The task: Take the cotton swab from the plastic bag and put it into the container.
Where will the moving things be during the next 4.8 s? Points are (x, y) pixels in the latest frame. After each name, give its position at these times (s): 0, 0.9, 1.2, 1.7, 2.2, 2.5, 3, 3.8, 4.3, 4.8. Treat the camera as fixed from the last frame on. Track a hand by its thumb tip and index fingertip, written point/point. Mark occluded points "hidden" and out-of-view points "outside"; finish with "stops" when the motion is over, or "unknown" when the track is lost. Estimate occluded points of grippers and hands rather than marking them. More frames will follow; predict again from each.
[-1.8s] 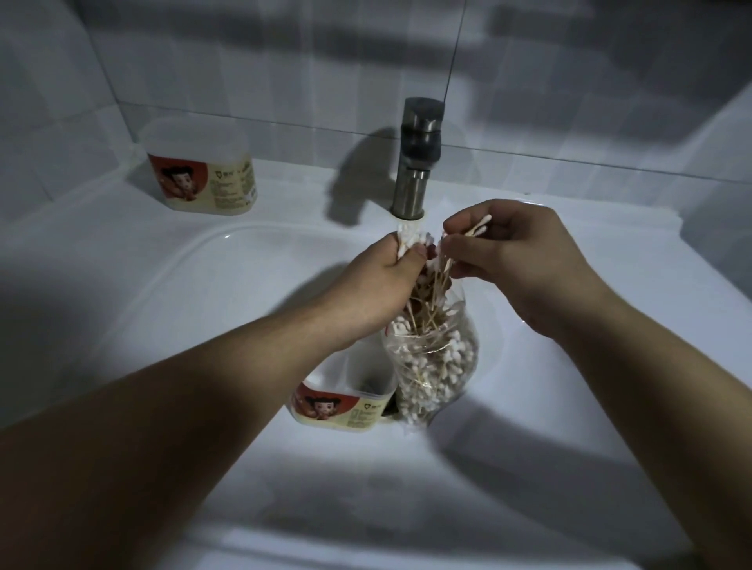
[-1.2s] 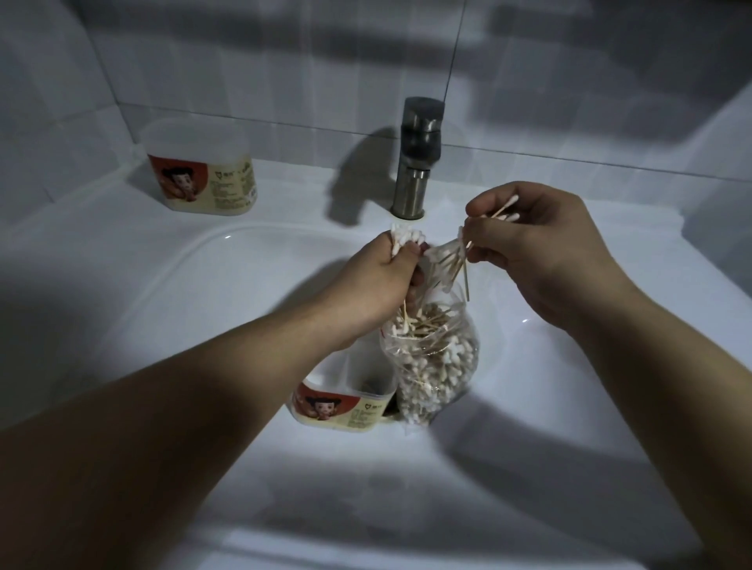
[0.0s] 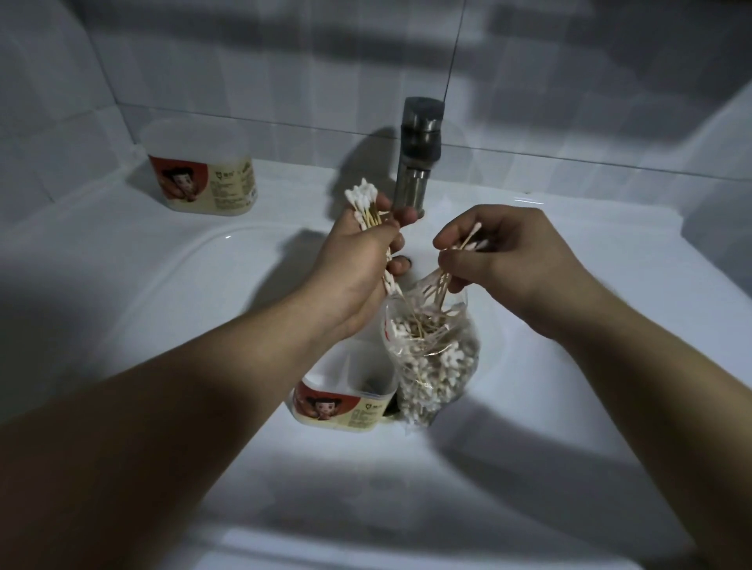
bunch of cotton swabs: (372, 226) (404, 238) (408, 239) (405, 238) (415, 247) (406, 240) (409, 243) (376, 225) (380, 229) (387, 230)
left hand: (393, 230)/(390, 203) (417, 244)/(432, 229) (421, 218)/(433, 240) (422, 224)/(431, 239) (432, 246)/(440, 266) (419, 229)/(431, 255) (427, 240)/(441, 259) (395, 210)/(406, 223) (397, 213)/(408, 228) (401, 211)/(419, 221)
right hand: (443, 259)/(439, 248) (452, 227)/(457, 216) (473, 208)/(479, 201) (435, 258)/(442, 248) (461, 215)/(451, 223) (465, 220)/(462, 204) (447, 230)/(433, 219) (401, 321)/(408, 306) (424, 304)/(414, 301) (446, 236)/(444, 227)

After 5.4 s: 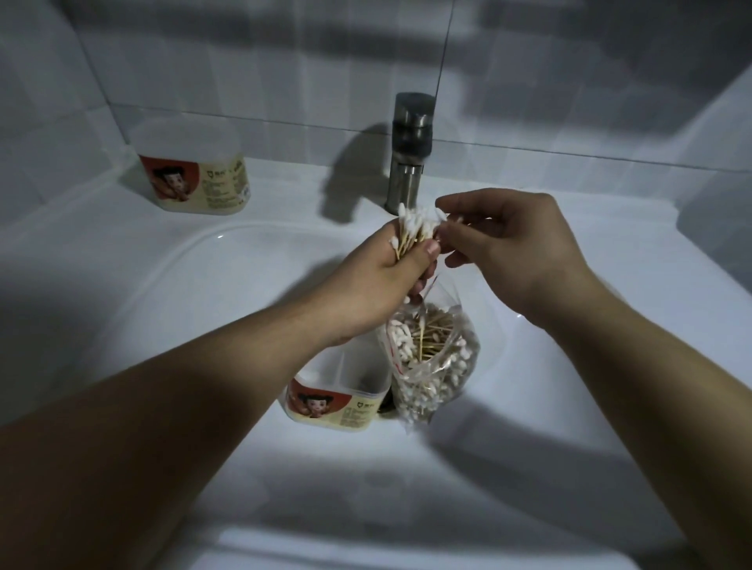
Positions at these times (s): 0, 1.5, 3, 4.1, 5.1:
bunch of cotton swabs: (414, 239) (405, 238) (381, 229) (369, 218) (392, 226)
left hand: (431, 240)/(441, 248) (421, 252)/(437, 256) (412, 211)/(411, 233) (383, 179)/(401, 196) (414, 215)/(427, 226)
right hand: (447, 222)/(440, 201) (419, 230)/(411, 204) (442, 235)/(421, 236) (411, 338)/(401, 322) (432, 247)/(437, 232)

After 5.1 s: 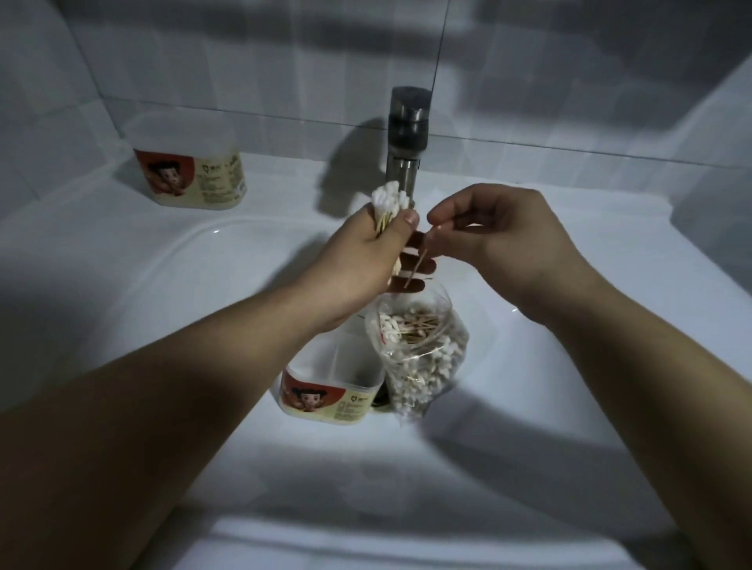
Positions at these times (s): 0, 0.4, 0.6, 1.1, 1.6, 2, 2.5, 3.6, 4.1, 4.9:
bunch of cotton swabs: (388, 221) (374, 205) (387, 213) (404, 229) (396, 230) (387, 222) (379, 219) (401, 233) (395, 231) (409, 241)
left hand: (410, 210)/(423, 220) (406, 190)/(406, 218) (415, 205)/(411, 229) (433, 222)/(416, 260) (421, 221)/(411, 245) (410, 210)/(409, 230) (404, 200)/(410, 229) (423, 254)/(425, 240) (413, 232)/(414, 253) (427, 241)/(442, 255)
right hand: (427, 241)/(432, 227) (415, 305)/(407, 299) (412, 335)/(401, 324) (402, 328)/(425, 326) (408, 317)/(431, 309) (409, 284)/(413, 278) (423, 250)/(425, 253) (456, 217)/(451, 215) (472, 204)/(464, 199) (439, 229)/(441, 209)

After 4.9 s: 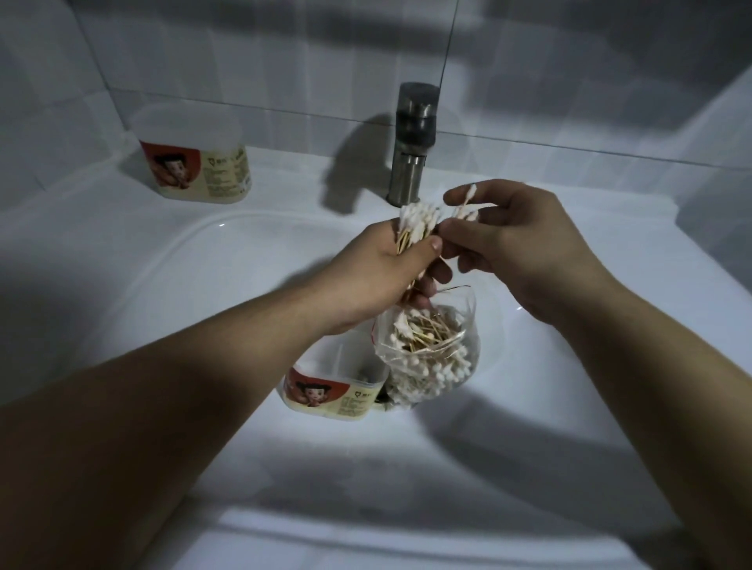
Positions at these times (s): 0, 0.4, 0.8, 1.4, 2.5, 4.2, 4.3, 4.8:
bunch of cotton swabs: (415, 237) (414, 232) (413, 231) (374, 203) (407, 242) (391, 236) (389, 234) (400, 241)
clear plastic bag of cotton swabs: (427, 349) (427, 349) (427, 349) (427, 349) (427, 349) (462, 416) (462, 417) (456, 334)
left hand: (433, 238)/(448, 253) (441, 230)/(442, 252) (441, 235)/(439, 250) (399, 174)/(407, 199) (439, 237)/(444, 248) (429, 225)/(420, 242) (427, 223)/(419, 239) (448, 244)/(432, 263)
right hand: (445, 226)/(448, 206) (449, 207)/(450, 184) (456, 206)/(433, 196) (390, 284)/(397, 297) (400, 310)/(405, 187) (499, 423)/(462, 388) (498, 417)/(466, 388) (468, 268)/(449, 277)

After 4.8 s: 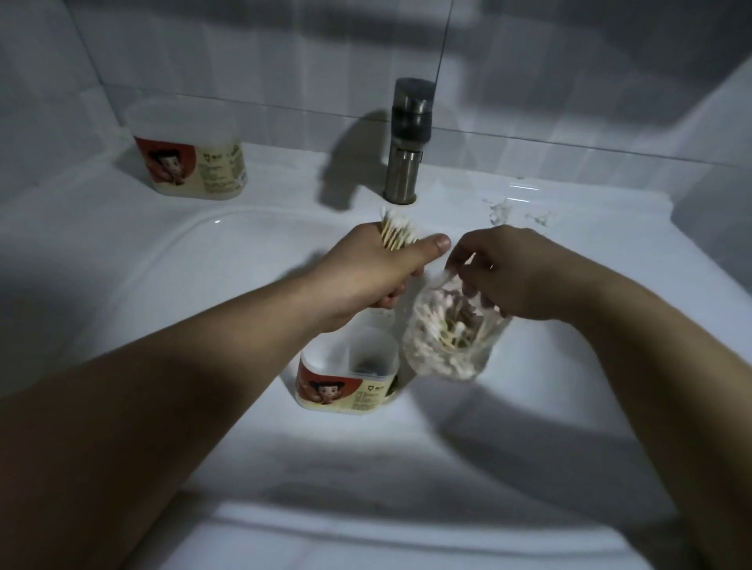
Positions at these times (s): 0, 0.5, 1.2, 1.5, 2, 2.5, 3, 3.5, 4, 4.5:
bunch of cotton swabs: (397, 236) (386, 235) (380, 235) (379, 198) (393, 232) (394, 229) (389, 222) (382, 218) (400, 240) (398, 243)
clear plastic bag of cotton swabs: (452, 329) (444, 311) (437, 332) (436, 319) (435, 314) (431, 316) stops
left hand: (445, 240)/(429, 259) (415, 250)/(411, 252) (415, 251)/(410, 244) (417, 199)/(409, 216) (417, 244)/(412, 252) (413, 242)/(406, 245) (410, 236)/(405, 245) (411, 229)/(414, 224) (437, 261)/(431, 237) (429, 257)/(417, 235)
right hand: (465, 263)/(446, 273) (445, 264)/(428, 258) (418, 298)/(411, 298) (427, 263)/(430, 268) (437, 229)/(448, 238) (439, 228)/(444, 230) (449, 219)/(455, 226) (455, 212)/(457, 222) (456, 213)/(459, 220) (473, 196)/(474, 207)

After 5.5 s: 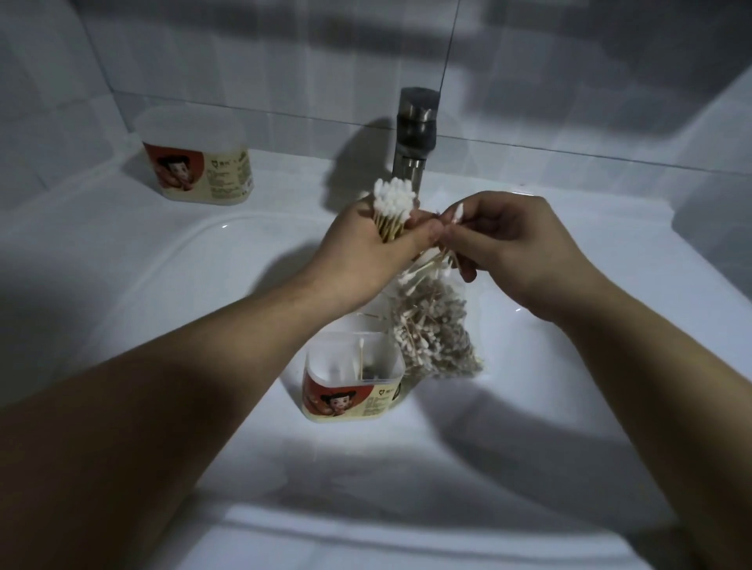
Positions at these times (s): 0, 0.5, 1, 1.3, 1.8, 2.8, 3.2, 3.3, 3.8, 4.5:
bunch of cotton swabs: (392, 219) (385, 218) (403, 229) (409, 236) (412, 236) (392, 222) (395, 228) (394, 229) (406, 248) (409, 254)
left hand: (438, 228)/(440, 224) (409, 224)/(420, 226) (450, 255)/(441, 250) (433, 262)/(429, 261) (426, 249)/(433, 256) (423, 216)/(421, 224) (433, 222)/(431, 233) (430, 221)/(433, 234) (438, 248)/(451, 245) (440, 257)/(457, 253)
right hand: (442, 229)/(446, 233) (458, 217)/(454, 209) (443, 228)/(441, 206) (443, 222)/(449, 211) (459, 214)/(463, 213) (440, 256)/(422, 248) (442, 236)/(440, 217) (431, 245)/(432, 222) (409, 293)/(409, 195) (401, 309)/(404, 208)

